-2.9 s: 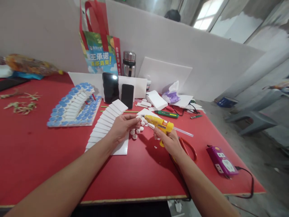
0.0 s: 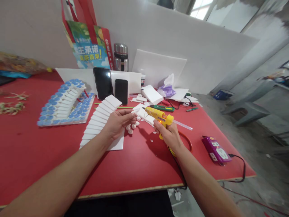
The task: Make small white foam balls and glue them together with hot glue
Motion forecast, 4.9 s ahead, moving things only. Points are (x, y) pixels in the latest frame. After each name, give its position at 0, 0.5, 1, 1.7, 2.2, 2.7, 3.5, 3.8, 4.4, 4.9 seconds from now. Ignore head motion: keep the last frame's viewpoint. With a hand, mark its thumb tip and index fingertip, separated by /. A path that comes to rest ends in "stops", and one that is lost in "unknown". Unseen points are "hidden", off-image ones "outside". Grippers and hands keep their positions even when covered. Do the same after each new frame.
yellow hot glue gun: (163, 118) (161, 119) (159, 120) (184, 113) (189, 122) stops
small white foam ball: (135, 112) (136, 113) (136, 112) (136, 112) (139, 116) (138, 116) (141, 116) stops
left hand: (138, 114)/(135, 114) (136, 114)/(136, 116) (136, 114)/(136, 117) (138, 114)/(135, 116) (141, 119)/(137, 118) (140, 119)/(136, 118) (142, 119)/(140, 120) (143, 119)/(141, 120) stops

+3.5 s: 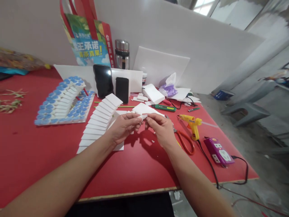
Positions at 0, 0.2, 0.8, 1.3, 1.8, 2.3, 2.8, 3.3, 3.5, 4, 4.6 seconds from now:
left hand: (144, 119)/(142, 120) (145, 119)/(143, 120) (144, 118)/(143, 118) (145, 117)/(143, 118) (145, 117)/(140, 119) (146, 119)/(139, 120) (147, 120)/(139, 121) (147, 122)/(137, 120) stops
right hand: (146, 119)/(143, 116) (146, 119)/(144, 117) (146, 118)/(144, 117) (145, 119)/(144, 115) (144, 120)/(143, 116) (145, 122)/(140, 117) (146, 122)/(139, 117) (148, 124)/(138, 118) (148, 125)/(138, 119) (147, 126)/(139, 120) (146, 127)/(138, 117)

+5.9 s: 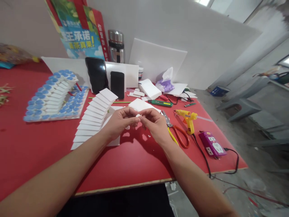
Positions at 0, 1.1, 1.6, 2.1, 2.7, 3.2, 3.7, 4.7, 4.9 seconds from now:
left hand: (141, 120)/(136, 117) (140, 116)/(142, 114) (140, 117)/(142, 115) (142, 119)/(143, 116) (142, 118)/(142, 115) (141, 118)/(144, 116) (141, 117)/(143, 114) (138, 113)/(138, 111) (137, 113)/(139, 110)
right hand: (138, 117)/(140, 115) (141, 115)/(143, 119) (142, 118)/(144, 120) (142, 117)/(145, 121) (142, 118)/(145, 122) (143, 118)/(145, 121) (143, 116)/(145, 121) (168, 128)/(166, 132) (166, 128)/(164, 128)

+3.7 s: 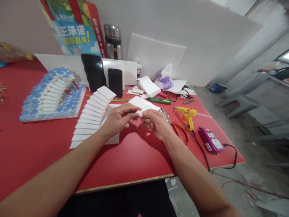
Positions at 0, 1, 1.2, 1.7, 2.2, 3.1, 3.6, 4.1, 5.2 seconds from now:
small white foam ball: (139, 113) (137, 111) (137, 110) (136, 109) (135, 109) (135, 108) (137, 111) (135, 113) (138, 115)
scissors with yellow and red handles: (175, 127) (175, 127) (175, 127) (175, 127) (175, 127) (172, 130) (160, 131) (151, 130) (151, 132)
left hand: (140, 114)/(142, 112) (136, 111)/(137, 109) (136, 111)/(137, 108) (135, 109)/(137, 108) (134, 109)/(136, 108) (135, 111)/(135, 107) (138, 114)/(137, 109) (140, 116)/(139, 111) (142, 116)/(142, 114)
right hand: (142, 113)/(144, 118) (167, 125)/(165, 129) (165, 126)/(163, 126) (164, 116)/(169, 131) (169, 128)/(168, 129) (176, 136)/(174, 126) (151, 138)/(160, 124) (141, 137)/(152, 122) (143, 136)/(152, 124)

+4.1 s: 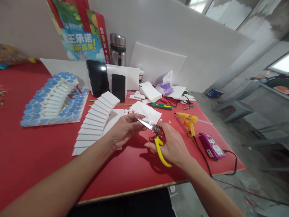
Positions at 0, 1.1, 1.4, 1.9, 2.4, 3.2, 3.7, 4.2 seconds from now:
small white foam ball: (141, 120) (144, 121) (144, 122) (145, 122) (145, 123) (146, 126) stops
scissors with yellow and red handles: (158, 137) (157, 139) (158, 140) (161, 140) (161, 139) (161, 140) (167, 143) (178, 138)
left hand: (146, 123)/(144, 118) (148, 123)/(147, 120) (149, 124)/(148, 121) (149, 125)/(148, 121) (149, 125)/(150, 122) (150, 124)/(149, 125) (150, 125)/(148, 126) (148, 130)/(151, 122)
right hand: (145, 143)/(155, 127) (147, 142)/(156, 130) (148, 143)/(156, 131) (150, 145)/(159, 130) (150, 147)/(159, 129) (152, 146)/(160, 132) (157, 147)/(164, 136) (174, 137)/(180, 134)

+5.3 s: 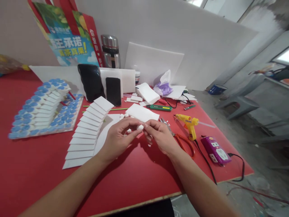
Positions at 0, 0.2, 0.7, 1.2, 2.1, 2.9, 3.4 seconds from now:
small white foam ball: (140, 128) (140, 127) (136, 127) (139, 131) (135, 124) (136, 130) (136, 132)
left hand: (142, 128)/(142, 126) (141, 128)/(141, 125) (139, 129)/(138, 126) (143, 134)/(146, 131) (136, 125)/(137, 121) (136, 132)/(140, 129) (128, 119)/(133, 114)
right hand: (143, 123)/(145, 131) (145, 121)/(145, 129) (150, 120)/(153, 129) (136, 131)/(140, 136) (150, 114)/(146, 125) (150, 128)/(141, 126) (153, 122)/(151, 116)

